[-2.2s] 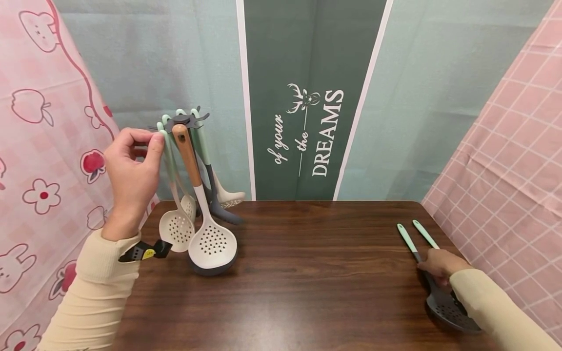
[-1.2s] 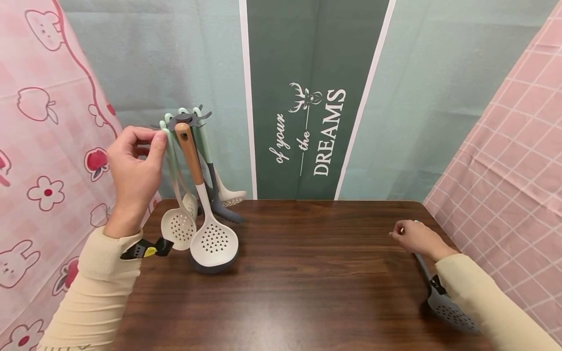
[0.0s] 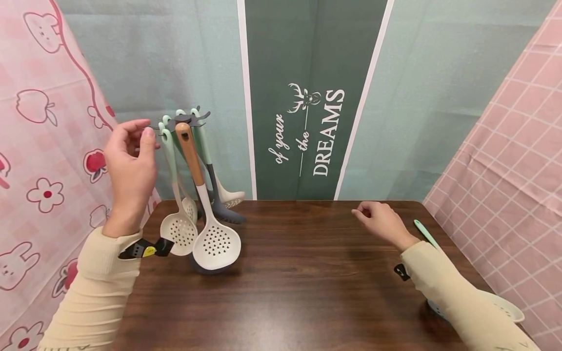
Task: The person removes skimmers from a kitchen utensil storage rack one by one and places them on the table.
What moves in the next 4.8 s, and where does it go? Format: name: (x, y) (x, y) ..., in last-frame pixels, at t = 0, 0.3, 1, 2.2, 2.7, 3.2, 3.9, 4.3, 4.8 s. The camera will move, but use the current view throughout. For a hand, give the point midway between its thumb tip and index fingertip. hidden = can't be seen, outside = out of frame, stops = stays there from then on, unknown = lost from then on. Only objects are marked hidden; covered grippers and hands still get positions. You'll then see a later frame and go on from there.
left hand: (149, 123) (153, 124) (156, 126) (159, 127) (159, 127) (161, 129) (161, 132) stops
right hand: (363, 219) (350, 214) (342, 211) (316, 200) (306, 199) (298, 198) (279, 202) (263, 198) (242, 188)

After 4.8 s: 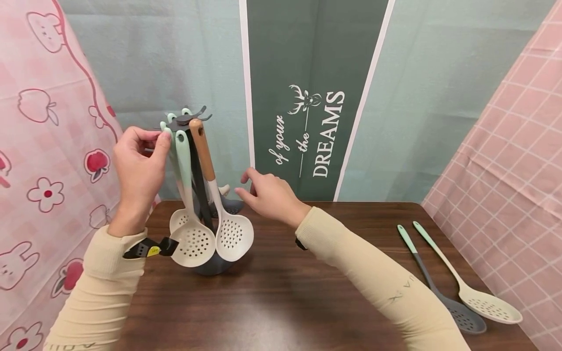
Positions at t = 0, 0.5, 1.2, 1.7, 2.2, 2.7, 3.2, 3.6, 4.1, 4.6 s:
white skimmer with wooden handle: (217, 198) (217, 198) (217, 198) (221, 198) (224, 197) (229, 192) (253, 185) (280, 186) (309, 193) (332, 203)
right hand: (243, 189) (230, 185) (212, 182) (218, 181) (223, 181) (229, 176) (257, 170) (282, 170) (314, 175) (336, 180)

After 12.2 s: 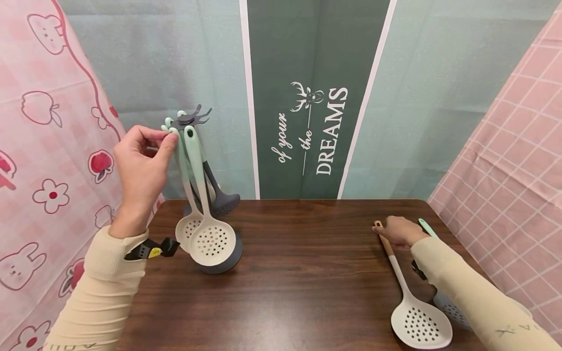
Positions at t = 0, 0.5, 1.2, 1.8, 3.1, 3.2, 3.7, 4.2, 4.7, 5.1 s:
left hand: (173, 132) (162, 130) (155, 127) (163, 128) (163, 128) (163, 129) (164, 130) (164, 131) (165, 133) (166, 135)
right hand: (389, 238) (366, 231) (349, 219) (335, 209) (292, 192) (289, 191) (274, 186) (265, 188) (252, 187) (245, 189)

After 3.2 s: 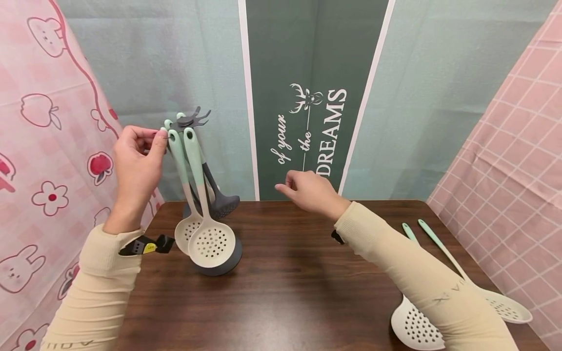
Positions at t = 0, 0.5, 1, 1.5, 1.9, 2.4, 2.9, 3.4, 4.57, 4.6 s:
cream skimmer with mint handle: (203, 198) (203, 198) (203, 198) (203, 198) (203, 198) (203, 198) (203, 198) (215, 196) stops
right hand: (289, 192) (273, 187) (264, 189) (251, 189) (244, 190) (234, 189) (224, 190) (219, 198) (222, 203) (222, 203)

